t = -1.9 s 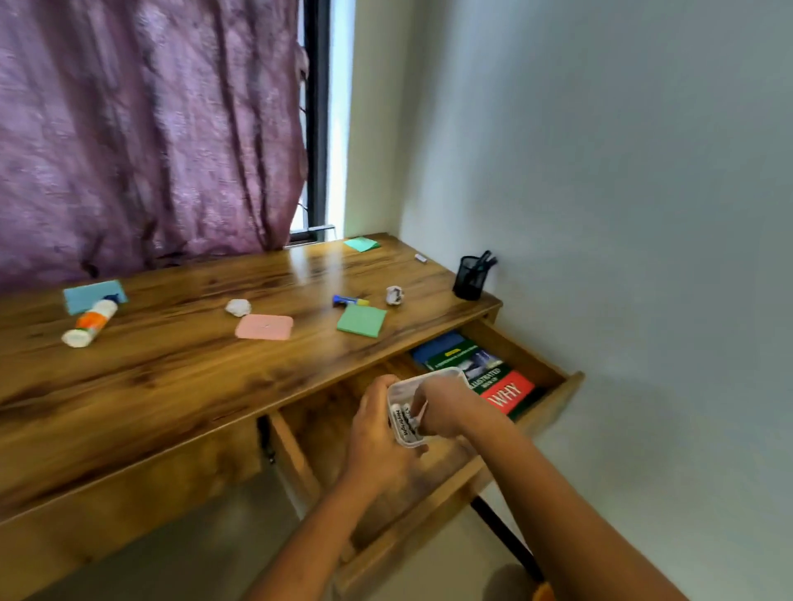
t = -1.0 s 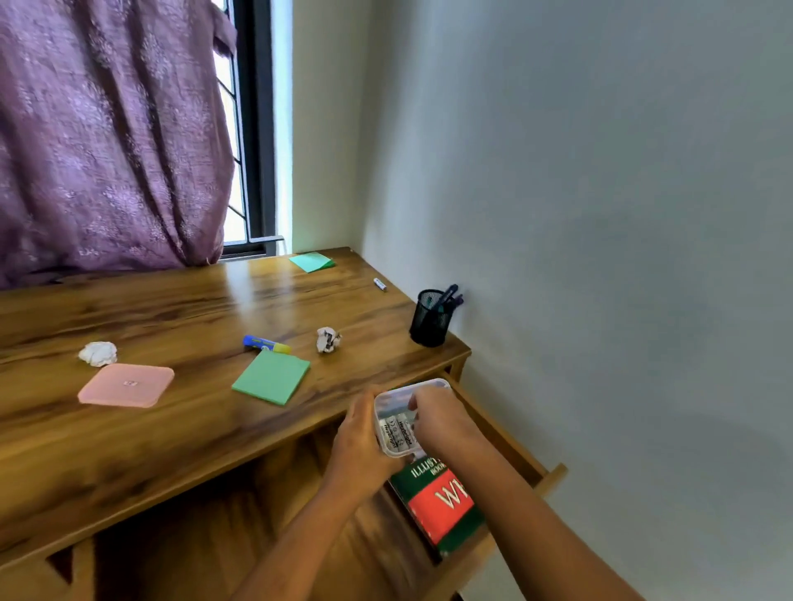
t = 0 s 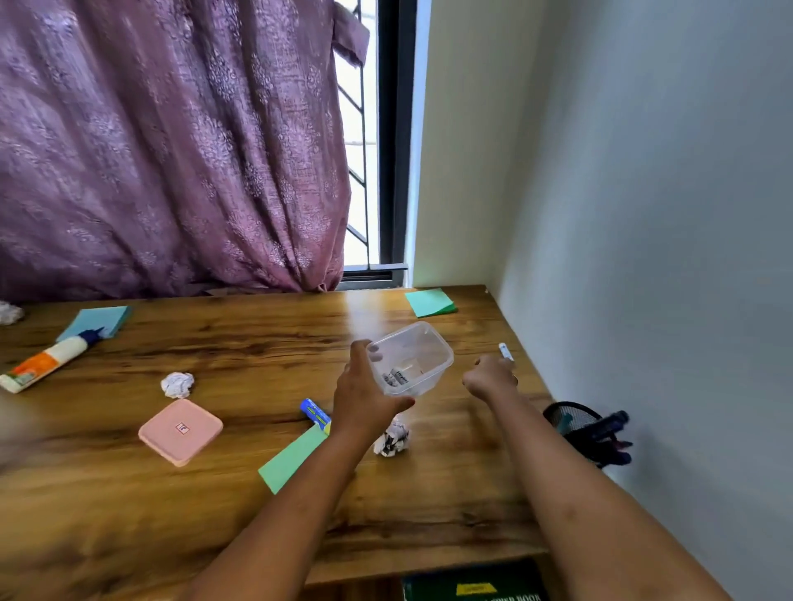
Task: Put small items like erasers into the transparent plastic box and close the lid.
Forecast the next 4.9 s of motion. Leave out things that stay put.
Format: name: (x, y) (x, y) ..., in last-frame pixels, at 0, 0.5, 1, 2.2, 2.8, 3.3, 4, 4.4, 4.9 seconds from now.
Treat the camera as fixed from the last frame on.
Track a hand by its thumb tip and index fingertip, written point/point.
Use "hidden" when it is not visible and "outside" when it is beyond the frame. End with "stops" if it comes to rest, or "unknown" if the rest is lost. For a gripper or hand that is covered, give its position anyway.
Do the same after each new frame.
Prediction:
transparent plastic box: (410, 359) (406, 360) (366, 364) outside outside outside outside outside outside
small white eraser: (506, 352) (461, 331) (401, 303) hidden hidden hidden hidden hidden hidden
left hand: (418, 400)/(377, 346) (412, 397)/(375, 347) (380, 403)/(330, 358) outside outside outside outside outside outside
right hand: (473, 376)/(480, 362) (480, 366)/(486, 369) (392, 304)/(405, 290) outside outside outside outside outside outside

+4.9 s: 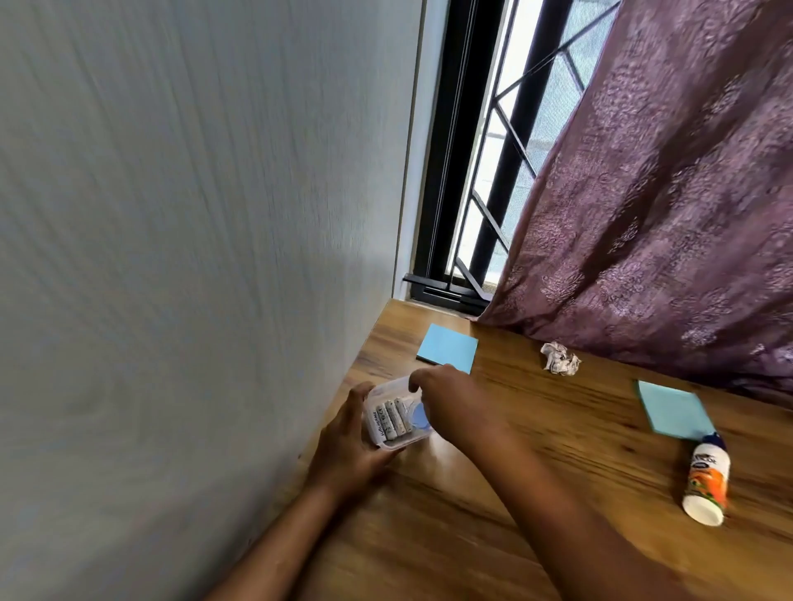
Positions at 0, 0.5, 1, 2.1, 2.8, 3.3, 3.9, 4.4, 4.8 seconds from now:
small round blue container: (421, 416) hidden hidden hidden (408, 415) stops
left hand: (414, 444)/(383, 389) (414, 443)/(381, 386) (415, 443)/(381, 386) (410, 437)/(374, 379) (412, 439)/(374, 382) (412, 439)/(377, 382) (410, 434)/(373, 379) stops
right hand: (433, 388)/(412, 379) (420, 398)/(415, 388) (420, 407)/(409, 393) (395, 402)/(403, 398) (425, 396)/(416, 383) (412, 402)/(418, 386) (414, 400)/(412, 384) (420, 402)/(420, 382) (411, 398)/(413, 382)

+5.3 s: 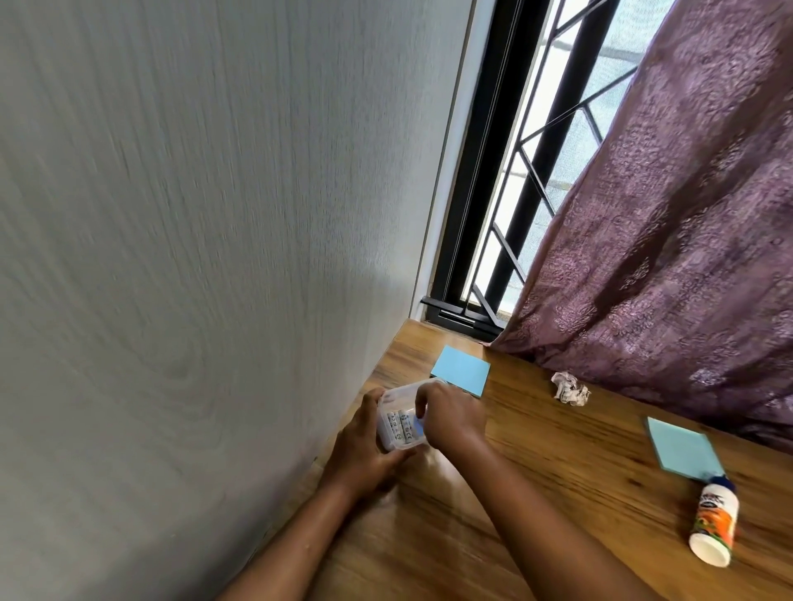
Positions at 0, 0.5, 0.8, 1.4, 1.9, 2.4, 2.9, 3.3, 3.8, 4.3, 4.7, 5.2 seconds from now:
transparent plastic box: (404, 414) (414, 411) (461, 419) outside outside outside outside outside outside outside outside outside
small round blue container: (419, 426) (424, 421) (473, 427) outside outside outside hidden hidden hidden hidden hidden hidden
left hand: (424, 443)/(392, 391) (423, 444)/(390, 391) (465, 462)/(432, 404) outside/(764, 547) outside outside outside outside outside outside outside outside
right hand: (428, 408)/(417, 405) (465, 409)/(442, 405) (532, 438)/(516, 426) outside outside outside outside outside outside outside outside outside

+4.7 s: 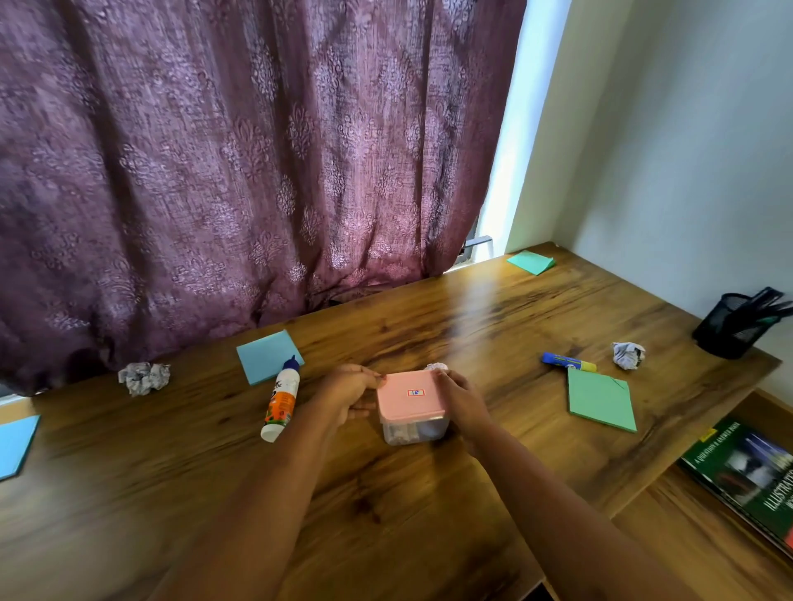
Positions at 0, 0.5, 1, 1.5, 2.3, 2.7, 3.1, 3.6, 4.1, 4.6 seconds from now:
transparent plastic box: (414, 425) (414, 426) (415, 432) (419, 533) outside outside outside outside outside (720, 569)
pink plastic lid: (411, 395) (411, 396) (412, 401) (418, 500) outside outside outside outside outside (674, 529)
wooden desk drawer: (706, 533) (706, 533) (706, 533) (706, 533) (706, 533) (706, 533) (706, 533) (706, 533) (706, 533) (768, 585)
left hand: (386, 380)/(385, 379) (382, 379)/(389, 381) (382, 383)/(386, 382) (379, 456)/(397, 481) outside outside outside outside outside outside
right hand: (436, 372)/(425, 378) (440, 374)/(425, 379) (440, 376)/(432, 389) (460, 465)/(449, 460) outside outside outside outside outside/(763, 563) outside

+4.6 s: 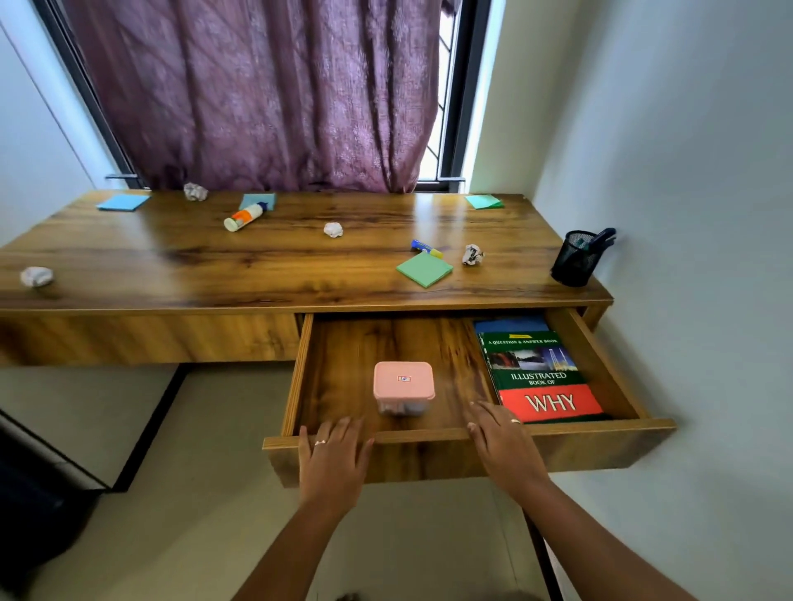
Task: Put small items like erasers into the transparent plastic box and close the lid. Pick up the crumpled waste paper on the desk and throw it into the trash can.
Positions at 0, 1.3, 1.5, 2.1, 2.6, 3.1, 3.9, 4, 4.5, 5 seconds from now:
wooden desk drawer: (452, 390) (443, 361) (440, 358) (439, 356) (435, 357) (429, 371) stops
crumpled paper ball with dark marks: (472, 255) (472, 255) (472, 255) (472, 255) (472, 255) (468, 256) (427, 226) (425, 223) (354, 213) (236, 190)
crumpled white paper ball: (333, 229) (333, 229) (333, 229) (333, 229) (333, 229) (333, 229) (306, 225) (303, 224) (285, 221) (148, 215)
left hand: (369, 434)/(362, 420) (369, 385)/(358, 378) (368, 357)/(350, 307) (363, 312)/(361, 299) (358, 323)/(359, 310) (390, 264)/(381, 271) (350, 234)/(341, 219) (344, 234)/(342, 225) (291, 219)/(284, 216) (161, 215)/(157, 212)
right hand: (470, 422)/(470, 404) (481, 376)/(485, 338) (476, 353)/(472, 299) (463, 292)/(459, 278) (464, 297)/(456, 279) (460, 263)/(462, 243) (423, 221)/(426, 211) (420, 218)/(423, 209) (339, 205)/(352, 198) (223, 187)/(222, 182)

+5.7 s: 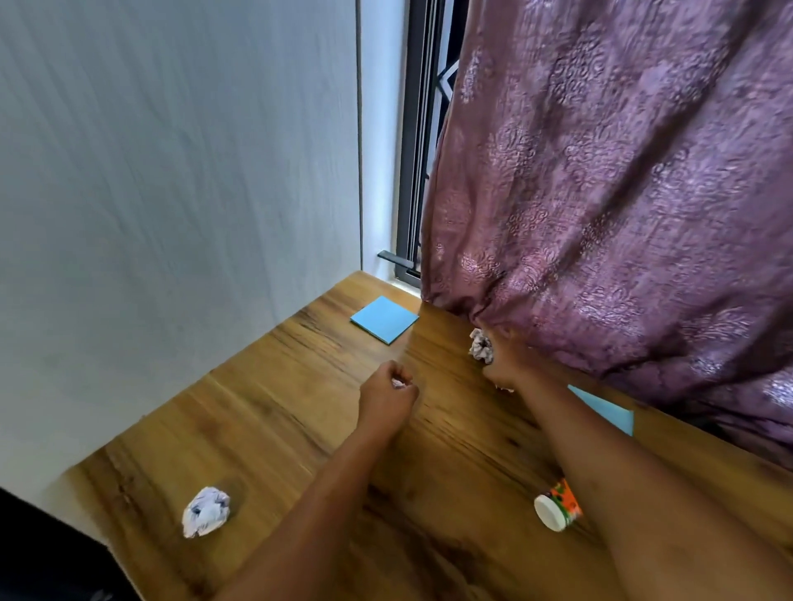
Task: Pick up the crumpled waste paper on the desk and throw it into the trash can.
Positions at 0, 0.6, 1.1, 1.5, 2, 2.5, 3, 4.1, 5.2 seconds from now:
crumpled paper ball with dark marks: (506, 387) (442, 400) (328, 473) (329, 495) (469, 513) outside hidden hidden hidden
crumpled white paper ball: (399, 383) (364, 405) (383, 440) (400, 472) (426, 519) outside hidden hidden hidden
crumpled printed paper ball: (481, 346) (429, 362) (322, 424) (324, 442) (467, 453) outside hidden hidden hidden
crumpled white paper ball: (206, 511) (206, 511) (214, 504) (253, 474) (427, 458) outside hidden hidden hidden
left hand: (413, 384)/(412, 377) (382, 404)/(383, 395) (224, 495)/(199, 468) (277, 474)/(258, 465) (416, 440)/(437, 452) outside unknown
right hand: (494, 371)/(479, 317) (420, 375)/(421, 356) (301, 439)/(305, 417) (306, 453)/(311, 436) (466, 452)/(457, 441) outside unknown

